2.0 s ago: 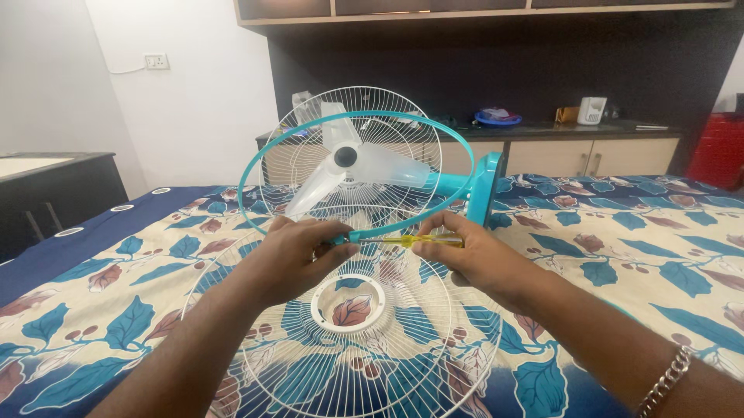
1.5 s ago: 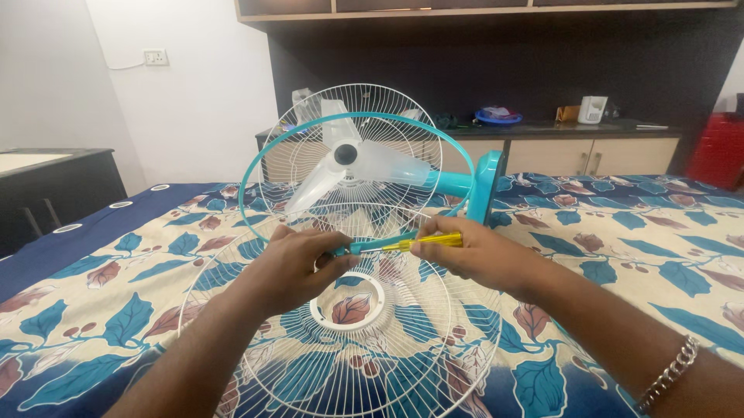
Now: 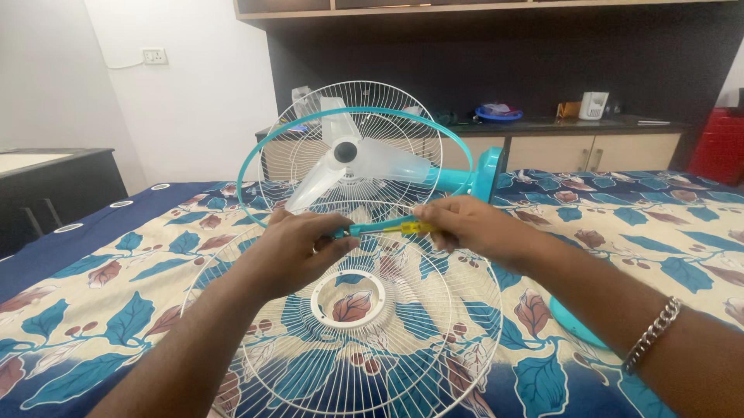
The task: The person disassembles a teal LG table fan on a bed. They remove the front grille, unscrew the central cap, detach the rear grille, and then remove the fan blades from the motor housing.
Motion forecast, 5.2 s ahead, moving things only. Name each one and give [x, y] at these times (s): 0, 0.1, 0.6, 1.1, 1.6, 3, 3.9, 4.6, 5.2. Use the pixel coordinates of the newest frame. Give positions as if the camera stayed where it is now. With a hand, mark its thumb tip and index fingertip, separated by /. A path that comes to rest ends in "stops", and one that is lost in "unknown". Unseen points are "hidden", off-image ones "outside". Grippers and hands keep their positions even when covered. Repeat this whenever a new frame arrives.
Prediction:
teal plastic grille ring: [355, 172] [359, 170] [357, 168] [352, 170] [353, 175] [345, 187] [320, 173] stops
yellow screwdriver: [407, 228] [404, 222] [398, 230] [400, 231] [403, 245] [407, 261] [389, 228] [385, 237] [398, 233]
left hand: [351, 244]/[348, 247] [350, 240]/[349, 243] [347, 244]/[347, 243] [348, 250]/[347, 249] [350, 258]/[349, 255] [348, 279]/[348, 265] [336, 244]/[333, 238] [339, 251]/[334, 246] [343, 255]/[340, 248]
right hand: [416, 209]/[419, 239] [417, 212]/[419, 226] [409, 222]/[420, 243] [406, 214]/[408, 250] [413, 236]/[414, 260] [410, 260]/[415, 264] [399, 219]/[394, 227] [404, 228]/[393, 232] [414, 225]/[407, 234]

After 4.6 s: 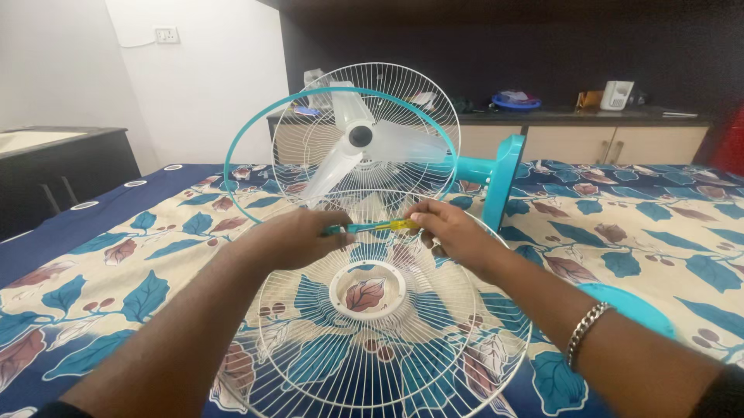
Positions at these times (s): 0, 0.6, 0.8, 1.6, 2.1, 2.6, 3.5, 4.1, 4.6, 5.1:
teal plastic grille ring: [341, 160] [337, 161] [342, 165] [347, 162] [346, 163] [350, 166] [359, 168] stops
yellow screwdriver: [399, 225] [411, 222] [409, 226] [408, 240] [416, 225] [437, 215] stops
left hand: [352, 238]/[346, 233] [356, 242]/[352, 235] [358, 247]/[355, 241] [359, 247]/[356, 242] [367, 243]/[360, 220] [382, 246]/[388, 233] [379, 249]/[384, 234] [381, 252]/[381, 232] [378, 251]/[382, 234] [380, 255]/[378, 224]
right hand: [419, 216]/[406, 220] [428, 214]/[420, 223] [431, 204]/[419, 218] [416, 230]/[410, 214] [406, 233]/[414, 252] [407, 222]/[408, 226] [407, 228]/[396, 232] stops

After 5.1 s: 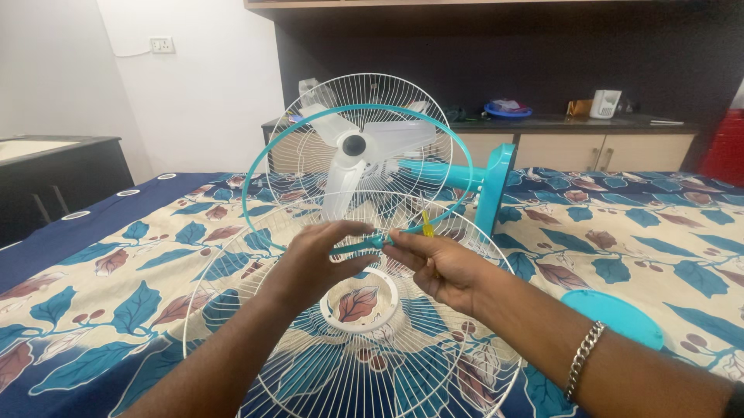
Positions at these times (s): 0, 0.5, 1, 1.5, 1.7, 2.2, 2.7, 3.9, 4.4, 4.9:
teal plastic grille ring: [358, 178] [362, 179] [350, 180] [346, 179] [342, 181] [350, 181] [353, 180] [358, 212] stops
yellow screwdriver: [427, 224] [427, 232] [427, 231] [425, 223] [425, 225] [432, 225] [440, 221] [448, 218] [424, 250] [429, 247]
left hand: [374, 263]/[372, 233] [363, 271]/[349, 254] [370, 254]/[381, 245] [368, 251]/[376, 238] [374, 248]/[377, 236] [380, 244]/[387, 216] [385, 245]/[396, 227] [356, 307]/[362, 280] [364, 334]/[364, 325] [363, 326]/[349, 325]
right hand: [403, 236]/[391, 241] [400, 243]/[393, 252] [403, 233]/[399, 249] [406, 225]/[397, 240] [406, 228]/[397, 240] [412, 230]/[403, 236] [418, 223]/[410, 245] [434, 230]/[434, 241] [411, 265]/[413, 278] [411, 261]/[409, 277]

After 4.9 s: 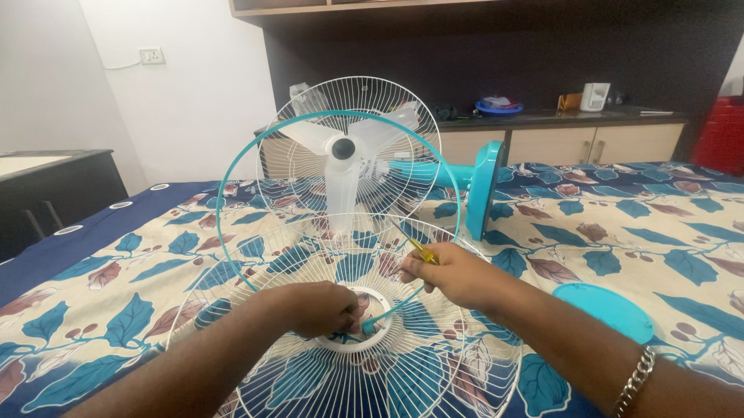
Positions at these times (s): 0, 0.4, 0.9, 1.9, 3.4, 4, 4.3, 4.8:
yellow screwdriver: [421, 248] [424, 226] [442, 224] [418, 239] [405, 234] [401, 230] [403, 225] [403, 221]
left hand: [358, 330]/[344, 329] [370, 274]/[358, 277] [358, 233]/[363, 231] [372, 244]/[377, 235] [369, 246]/[375, 233] [365, 235]/[365, 211] [372, 245]/[365, 206] [366, 222]/[352, 196]
right hand: [403, 264]/[402, 279] [402, 235]/[394, 254] [413, 235]/[410, 231] [388, 248]/[381, 245] [388, 246]/[387, 245] [382, 243]/[378, 246] [381, 239]/[379, 247] [385, 233]/[380, 239]

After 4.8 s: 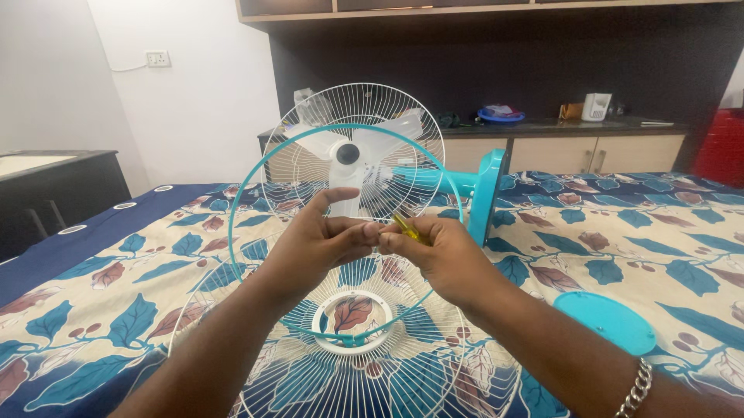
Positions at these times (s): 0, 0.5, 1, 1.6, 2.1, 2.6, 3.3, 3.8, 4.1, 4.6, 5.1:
yellow screwdriver: [405, 225] [408, 223] [405, 222] [408, 232] [408, 250] [406, 252] [411, 243] [415, 228] [414, 223] [426, 231] [450, 223]
small metal screw: [379, 231] [379, 229] [379, 227] [384, 242] [384, 263] [381, 254] [384, 241] [385, 228] [384, 218] [393, 218] [417, 221]
left hand: [367, 226]/[354, 200] [372, 226]/[364, 189] [368, 226]/[356, 195] [380, 247]/[384, 235] [375, 268]/[379, 255] [370, 253]/[370, 248] [375, 243]/[378, 238] [377, 232]/[380, 226] [377, 223]/[375, 212] [384, 225]/[383, 215] [405, 227]/[406, 220]
right hand: [386, 237]/[381, 244] [386, 232]/[377, 236] [384, 232]/[377, 237] [388, 240]/[385, 256] [389, 257]/[389, 272] [388, 263]/[392, 254] [395, 248]/[394, 247] [396, 234]/[389, 230] [396, 225]/[388, 226] [397, 237]/[392, 235] [423, 228]/[417, 224]

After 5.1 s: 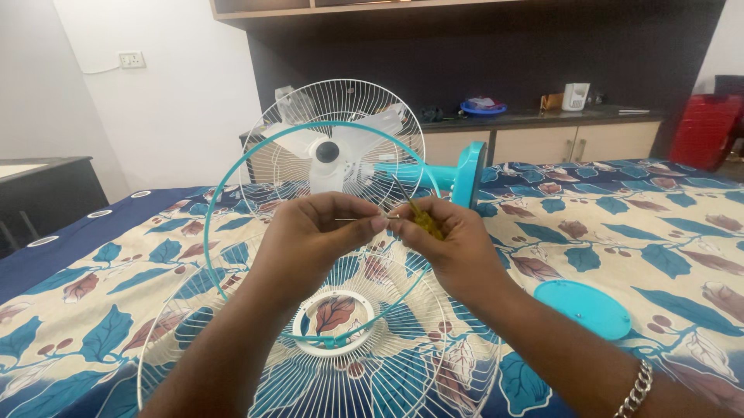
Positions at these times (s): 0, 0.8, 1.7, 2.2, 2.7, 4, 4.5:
teal plastic grille ring: [324, 230] [324, 230] [324, 230] [324, 230] [324, 230] [342, 113] [660, 84]
yellow screwdriver: [422, 217] [424, 218] [415, 212] [414, 201] [407, 229] [399, 193] [653, 166]
left hand: [376, 223]/[379, 216] [385, 236]/[379, 226] [384, 221]/[364, 194] [372, 225]/[360, 195] [317, 208]/[327, 218] [188, 146]/[210, 138] [337, 153]/[349, 150]
right hand: [395, 223]/[390, 219] [402, 227]/[393, 224] [397, 220]/[392, 235] [403, 210]/[396, 238] [384, 234]/[394, 258] [385, 201]/[398, 200] [637, 181]/[655, 186]

